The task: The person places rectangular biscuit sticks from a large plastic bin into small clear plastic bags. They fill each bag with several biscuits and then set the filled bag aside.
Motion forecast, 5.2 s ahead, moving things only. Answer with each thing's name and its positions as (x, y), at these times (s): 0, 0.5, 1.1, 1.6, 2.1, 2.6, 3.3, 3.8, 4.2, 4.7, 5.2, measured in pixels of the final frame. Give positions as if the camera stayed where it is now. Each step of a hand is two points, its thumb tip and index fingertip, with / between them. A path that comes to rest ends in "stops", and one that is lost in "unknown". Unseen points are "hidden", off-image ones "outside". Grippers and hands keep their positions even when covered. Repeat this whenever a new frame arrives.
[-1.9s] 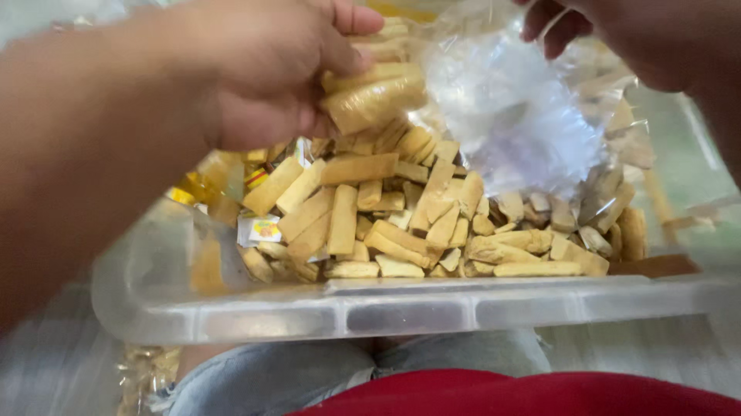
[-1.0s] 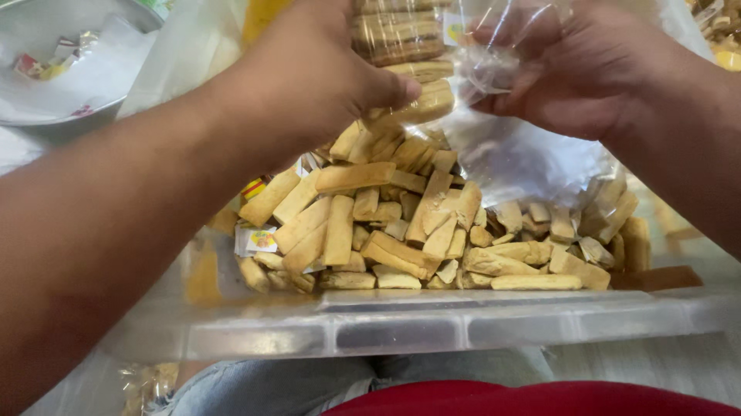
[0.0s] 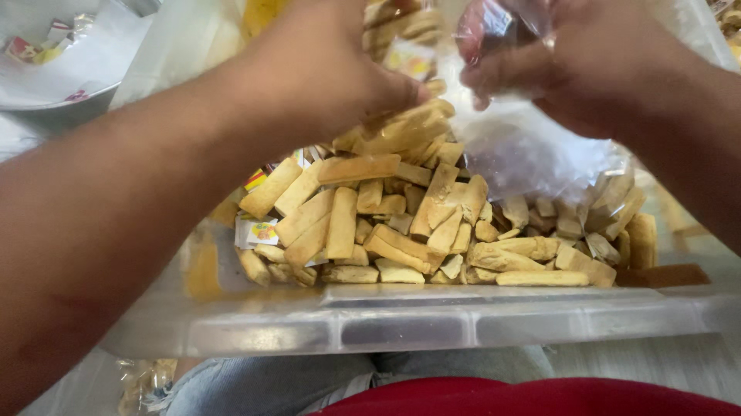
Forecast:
clear bag of biscuits with label: (411, 69) (335, 82) hidden hidden hidden hidden hidden hidden hidden hidden hidden
small clear plastic bag: hidden hidden hidden hidden (456, 68) (453, 78) (543, 95) (418, 19) (484, 39) (465, 75) (443, 77)
left hand: (429, 94)/(405, 36) (375, 77)/(358, 62) (207, 218)/(200, 201) (373, 7)/(370, 15) outside outside outside/(444, 9) (471, 13)/(468, 39) (443, 1)/(441, 46) (444, 25)/(460, 52) (435, 58)/(452, 66)
right hand: (471, 71)/(467, 60) (523, 23)/(503, 16) (526, 123)/(554, 60) (556, 10)/(558, 14) (509, 13)/(517, 14) outside/(552, 8) (515, 15)/(533, 17) outside (485, 99)/(491, 35) (453, 192)/(451, 150) (386, 192)/(382, 140)

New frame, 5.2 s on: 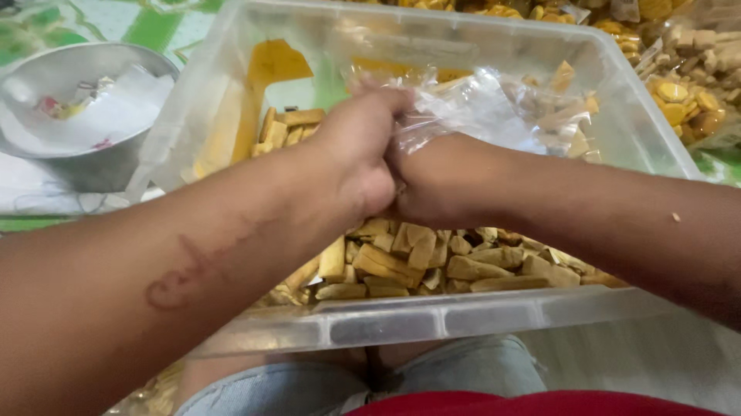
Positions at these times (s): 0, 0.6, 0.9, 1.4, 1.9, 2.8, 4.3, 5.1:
small clear plastic bag: (411, 110) (300, 91) (309, 102) (329, 121) (326, 114) (329, 108) (322, 108) (318, 96)
bunch of biscuit sticks: hidden hidden (369, 142) (408, 171) (406, 165) (422, 152) (370, 155) (401, 142)
left hand: (404, 95)/(419, 101) (266, 41)/(289, 45) (268, 44)/(299, 53) (297, 58)/(331, 81) (294, 54)/(328, 77) (287, 52)/(320, 68) (292, 24)/(326, 40) (283, 43)/(334, 52)
right hand: (370, 206)/(365, 163) (363, 159)/(339, 146) (374, 155)/(361, 136) (409, 195)/(415, 162) (408, 186)/(414, 167) (424, 176)/(414, 147) (366, 160)/(371, 150) (416, 151)/(415, 136)

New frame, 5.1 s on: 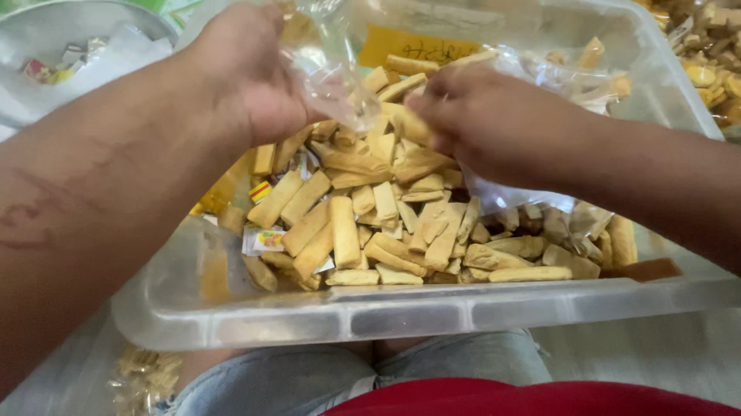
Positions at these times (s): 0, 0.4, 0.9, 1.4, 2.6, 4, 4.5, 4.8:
small clear plastic bag: (328, 67) (339, 84) (357, 39) (395, 64) (418, 68) (430, 69) (406, 84) (388, 98)
bunch of biscuit sticks: (415, 121) (461, 108) (436, 58) (452, 51) (379, 60) (399, 71) (375, 106) (355, 120)
left hand: (292, 3)/(346, 17) (283, 17)/(338, 44) outside/(369, 9) (384, 24)/(391, 36) (419, 51)/(431, 74) (402, 24)/(416, 47) (394, 70)/(397, 85) (372, 78)/(374, 92)
right hand: (431, 132)/(429, 116) (473, 106)/(481, 81) (472, 72)/(460, 50) (443, 68)/(457, 56) (416, 99)/(404, 72) (461, 69)/(452, 53) (450, 106)/(440, 102) (426, 149)/(417, 137)

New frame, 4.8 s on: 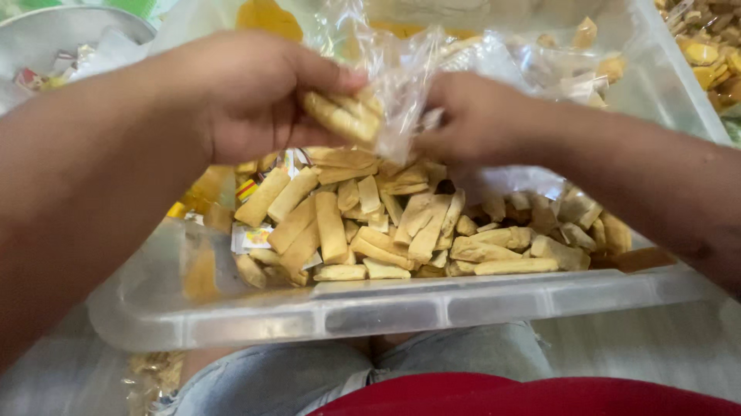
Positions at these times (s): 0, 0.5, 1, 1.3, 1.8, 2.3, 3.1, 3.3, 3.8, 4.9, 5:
small clear plastic bag: (376, 92) (329, 52) (383, 58) (386, 71) (346, 53) (350, 43) (374, 64) (378, 65) (390, 72) (385, 86) (387, 97)
bunch of biscuit sticks: (344, 116) (308, 63) (359, 67) (358, 86) (322, 65) (327, 61) (339, 85) (339, 86) (357, 89) (343, 107) (342, 112)
biscuit stick: hidden (387, 111) (377, 79) (369, 54) (323, 35) (324, 30) (347, 46) (350, 47) (368, 52) (356, 69) (357, 81)
biscuit stick: hidden hidden hidden hidden (359, 172) (446, 5) (449, 25) (449, 24) (388, 32) (373, 50) (374, 60)
left hand: (359, 73)/(362, 87) (303, 16)/(320, 34) (357, 11)/(374, 32) (363, 29)/(379, 44) (314, 5)/(340, 29) outside/(336, 20) (338, 22)/(349, 44) (342, 28)/(351, 43) (354, 32)/(367, 45) (357, 34)/(370, 52) (358, 42)/(368, 59)
right hand: (419, 143)/(411, 131) (408, 106)/(400, 85) (447, 32)/(447, 24) (412, 60)/(410, 60) (392, 174)/(372, 148) (464, 9)/(481, 19) (437, 47)/(440, 33) (440, 41)/(443, 25) (425, 32)/(420, 18) (461, 126)/(457, 133) (457, 147)/(457, 149)

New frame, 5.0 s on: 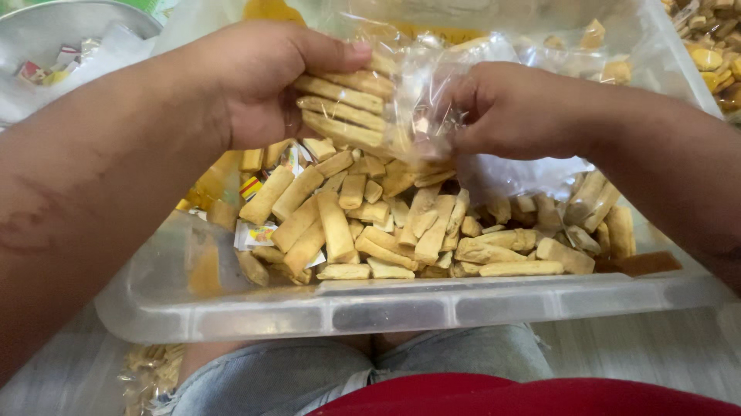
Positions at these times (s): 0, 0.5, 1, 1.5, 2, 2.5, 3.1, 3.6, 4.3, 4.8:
small clear plastic bag: (388, 98) (378, 78) (386, 76) (367, 70) (366, 46) (384, 59) (398, 77) (402, 79) (369, 76) (368, 85)
bunch of biscuit sticks: (344, 112) (335, 97) (338, 97) (321, 90) (314, 82) (334, 89) (352, 104) (353, 103) (319, 103) (325, 107)
biscuit stick: (359, 81) (341, 60) (343, 63) (328, 55) (306, 46) (327, 54) (346, 67) (349, 63) (313, 62) (318, 68)
biscuit stick: (376, 61) (361, 41) (365, 41) (347, 35) (318, 26) (329, 31) (360, 44) (364, 41) (320, 40) (330, 46)
biscuit stick: hidden hidden hidden hidden (476, 40) (460, 0) (401, 29) hidden hidden hidden
left hand: (361, 43)/(370, 60) (344, 28)/(357, 46) (343, 28)/(354, 40) (330, 22)/(336, 36) outside/(314, 23) outside/(338, 29) (349, 19)/(372, 43) (357, 24)/(376, 49) (320, 6)/(323, 25) (322, 14)/(328, 27)
right hand: (457, 148)/(457, 151) (435, 68)/(405, 91) (482, 141)/(487, 154) (379, 200)/(350, 190) (489, 21)/(483, 27) (476, 17)/(482, 10) (462, 47)/(446, 37) (465, 56)/(440, 69) (448, 140)/(435, 137) (357, 200)/(304, 175)

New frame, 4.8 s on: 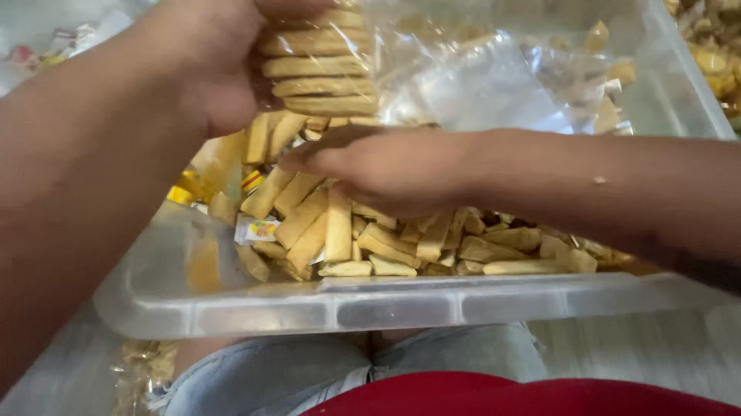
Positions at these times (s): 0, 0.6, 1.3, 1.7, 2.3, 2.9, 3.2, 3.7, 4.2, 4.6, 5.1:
small clear plastic bag: (370, 64) (384, 63) (403, 105) (406, 85) (436, 80) (445, 54) (443, 51) (451, 52) (440, 42) (460, 59) (471, 52)
bunch of biscuit sticks: (324, 87) (335, 97) (350, 149) (360, 134) (383, 121) (382, 100) (381, 100) (390, 98) (380, 94) (396, 105) (419, 100)
biscuit stick: (317, 44) (328, 59) (339, 108) (344, 96) (378, 81) (374, 61) (373, 60) (380, 59) (367, 55) (387, 65) (411, 60)
biscuit stick: (330, 20) (341, 38) (343, 83) (345, 71) (379, 57) (375, 35) (371, 34) (378, 34) (364, 33) (386, 39) (412, 35)
biscuit stick: hidden (351, 20) (359, 59) (360, 42) (391, 35) (385, 8) (385, 7) (390, 5) (368, 8) (402, 13) (427, 10)
biscuit stick: (298, 190) (361, 187) (549, 3) (516, 88) (534, 50) outside outside outside outside outside outside
left hand: outside (334, 12)/(342, 29) (338, 46)/(354, 75) (345, 20)/(360, 50) outside/(394, 38) outside/(383, 22) outside/(385, 21) outside/(390, 19) outside/(384, 15) outside/(398, 20) outside/(427, 14)
right hand: (356, 188)/(300, 160) (388, 194)/(373, 178) outside/(571, 16) (554, 55)/(529, 69) (555, 20)/(548, 19) outside outside outside outside outside outside

